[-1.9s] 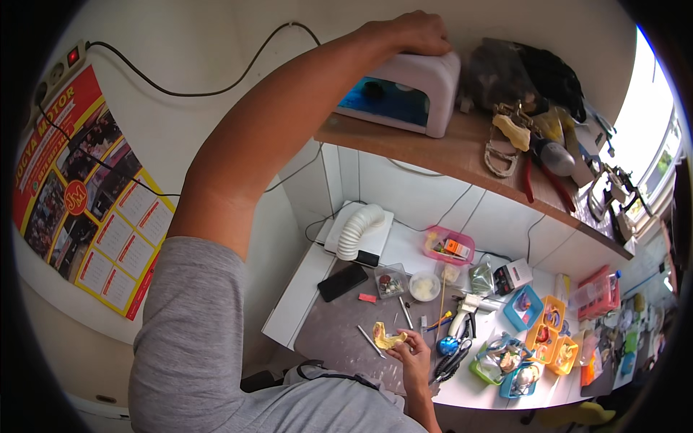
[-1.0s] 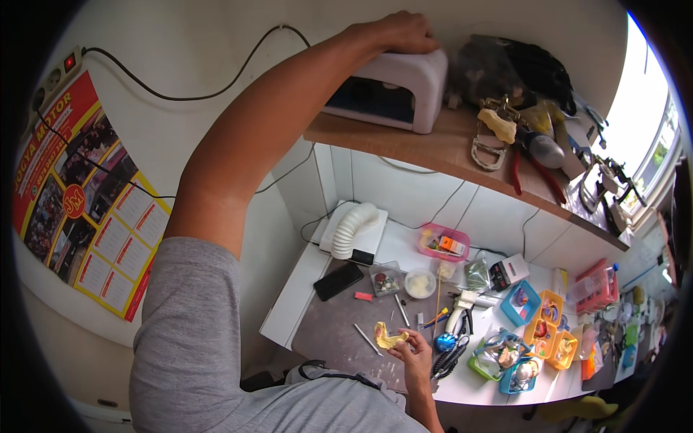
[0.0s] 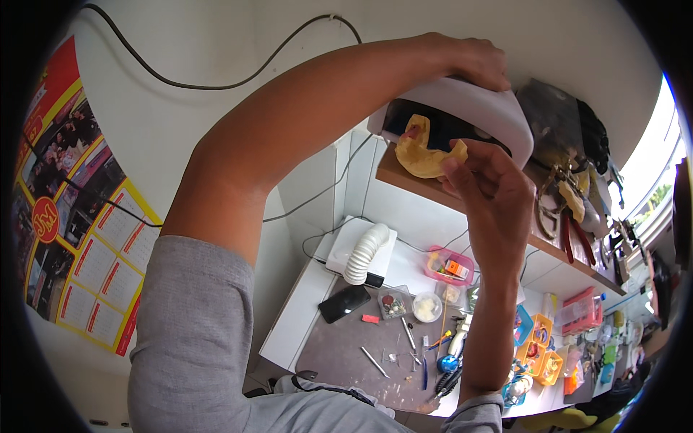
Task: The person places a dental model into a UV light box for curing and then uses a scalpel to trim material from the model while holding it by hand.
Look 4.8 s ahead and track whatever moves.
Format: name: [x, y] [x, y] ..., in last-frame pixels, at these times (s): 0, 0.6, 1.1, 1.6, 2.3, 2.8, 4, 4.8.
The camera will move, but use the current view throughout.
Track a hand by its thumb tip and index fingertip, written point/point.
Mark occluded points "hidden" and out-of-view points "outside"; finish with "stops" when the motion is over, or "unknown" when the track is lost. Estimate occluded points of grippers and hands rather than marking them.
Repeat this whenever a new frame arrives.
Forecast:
yellow dental model: [427, 155] [429, 131] [431, 130] [429, 129] [417, 118] stops
left hand: [502, 87]/[493, 83] [516, 93]/[493, 88] [515, 94]/[499, 89] [511, 89]/[499, 81] [407, 148]/[400, 125] [406, 134]/[395, 126] stops
right hand: [444, 159]/[452, 150] [445, 135]/[460, 130] [448, 137]/[466, 135] [446, 135]/[462, 136] [428, 120]/[441, 119] [430, 130]/[439, 126] [450, 144]/[446, 123] [418, 131]/[437, 126]

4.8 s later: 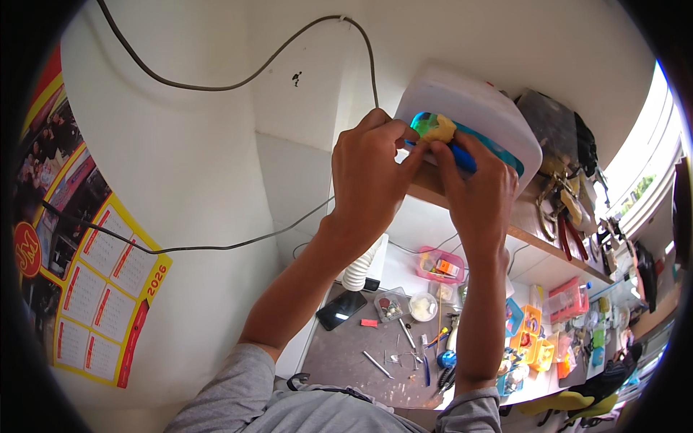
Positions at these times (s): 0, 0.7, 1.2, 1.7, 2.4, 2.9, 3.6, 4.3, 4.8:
left hand: [424, 148]/[411, 140] [429, 145]/[413, 141] [426, 147]/[411, 141] [424, 146]/[410, 140] [325, 311]/[361, 312] [280, 305]/[292, 305] [345, 391]/[343, 386] [334, 383]/[333, 382] [344, 380]/[347, 385]
right hand: [439, 143]/[453, 138] [464, 139]/[464, 134] [467, 153]/[465, 135] [468, 152]/[464, 137] [301, 361]/[301, 328] [401, 386]/[403, 381] [374, 385]/[375, 382] [353, 387]/[356, 385] [354, 384]/[352, 375]

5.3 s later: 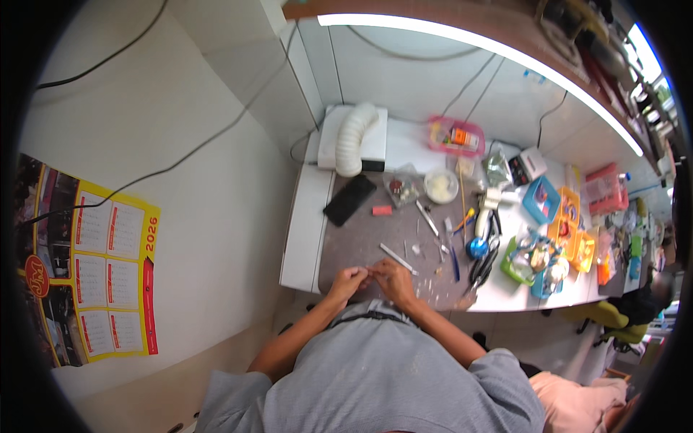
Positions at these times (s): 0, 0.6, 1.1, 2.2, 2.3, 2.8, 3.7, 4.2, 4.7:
black smartphone: [350, 199] [350, 199] [350, 199] [355, 196] [355, 196] [370, 213] hidden hidden hidden
left hand: [365, 272]/[371, 276] [362, 252]/[363, 250] [357, 250]/[358, 252] [351, 221]/[340, 189] [351, 220]/[340, 188] [360, 239]/[354, 198] [431, 145]/[437, 132] [401, 155]/[402, 136] [388, 152]/[382, 134]
right hand: [374, 275]/[369, 269] [398, 244]/[400, 246] [411, 229]/[415, 229] [406, 236]/[404, 227] [404, 237]/[402, 229] [417, 266]/[416, 257] [424, 271]/[421, 266] [493, 171]/[495, 168] [508, 173]/[514, 169]

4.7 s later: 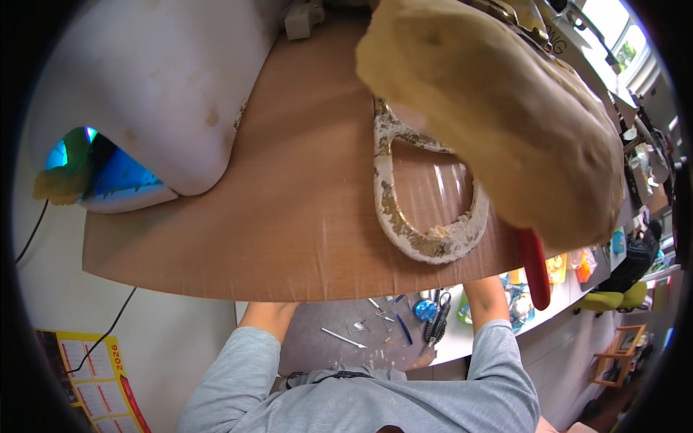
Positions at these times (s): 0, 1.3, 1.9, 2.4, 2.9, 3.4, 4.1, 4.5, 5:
yellow dental model: [65, 173] [65, 173] [70, 171] [82, 183] [153, 398] [164, 411] [59, 272] [64, 217] [79, 168]
left hand: [299, 248]/[293, 225] [220, 343]/[252, 312] [260, 344]/[274, 333] [243, 339]/[252, 325] [186, 404]/[137, 365] [202, 408]/[155, 395] [112, 265]/[80, 234] [100, 205]/[80, 196] [107, 181]/[109, 169]
right hand: [453, 211]/[459, 203] [332, 334]/[322, 320] [90, 162]/[136, 113] [92, 142]/[151, 124] [204, 390]/[206, 339] [212, 415]/[215, 357] [105, 267]/[103, 196] [96, 201]/[117, 150] [111, 151]/[140, 91]

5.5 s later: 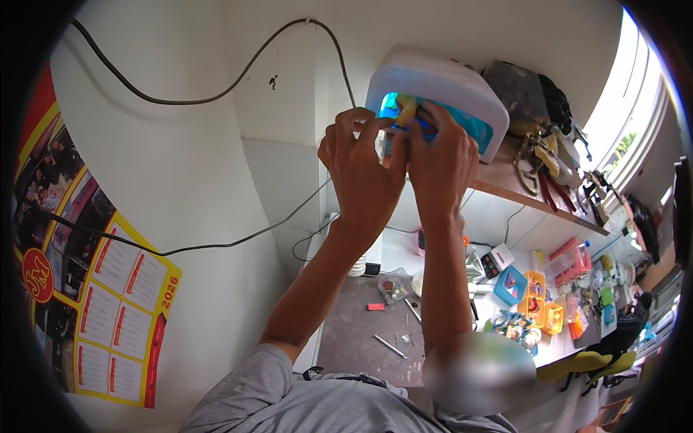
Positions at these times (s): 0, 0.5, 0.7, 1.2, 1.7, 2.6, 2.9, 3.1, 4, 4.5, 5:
yellow dental model: [405, 109] [395, 109] [392, 109] [388, 107] [387, 106] [384, 107] [390, 109] stops
left hand: [399, 137]/[389, 126] [387, 136]/[383, 123] [394, 143]/[385, 123] [386, 141]/[384, 119] [383, 140]/[384, 121] [381, 150]/[381, 130] [359, 240]/[362, 218] [364, 299]/[372, 286] [375, 334]/[386, 328] [362, 305]/[371, 299] [376, 136]/[333, 86]
right hand: [414, 121]/[424, 107] [404, 116]/[413, 108] [402, 115]/[409, 108] [401, 114]/[403, 107] [401, 119]/[397, 111] [400, 131]/[401, 114] [407, 129]/[406, 113] [407, 128]/[406, 113] [405, 129]/[406, 115] [405, 131]/[408, 117] [411, 132]/[411, 113]

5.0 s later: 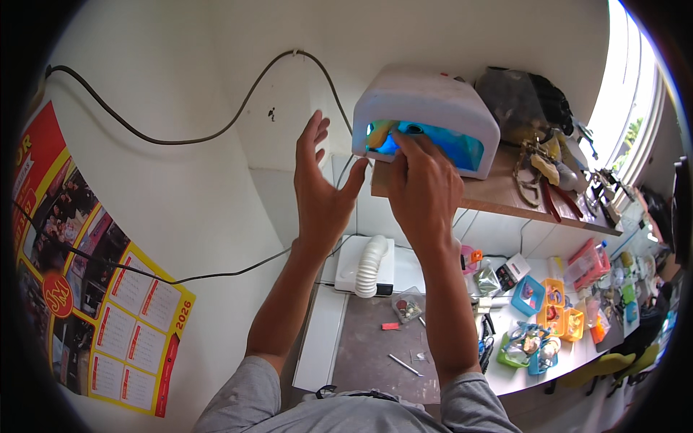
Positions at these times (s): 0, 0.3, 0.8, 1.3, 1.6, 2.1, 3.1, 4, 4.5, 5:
left hand: [366, 162]/[320, 117] [384, 136]/[339, 96] [383, 134]/[346, 99] [386, 136]/[350, 102] [386, 138]/[350, 104] [367, 290]/[348, 259] [326, 320]/[340, 323] [352, 349]/[340, 326] [348, 346]/[340, 327] [365, 369]/[367, 354]
right hand: [400, 155]/[399, 136] [399, 154]/[396, 136] [422, 155]/[420, 155] [429, 165]/[423, 133] [459, 208]/[451, 173] [374, 331]/[377, 329] [380, 358]/[384, 348] [367, 349]/[363, 341] [397, 310]/[389, 288] [404, 152]/[392, 137]

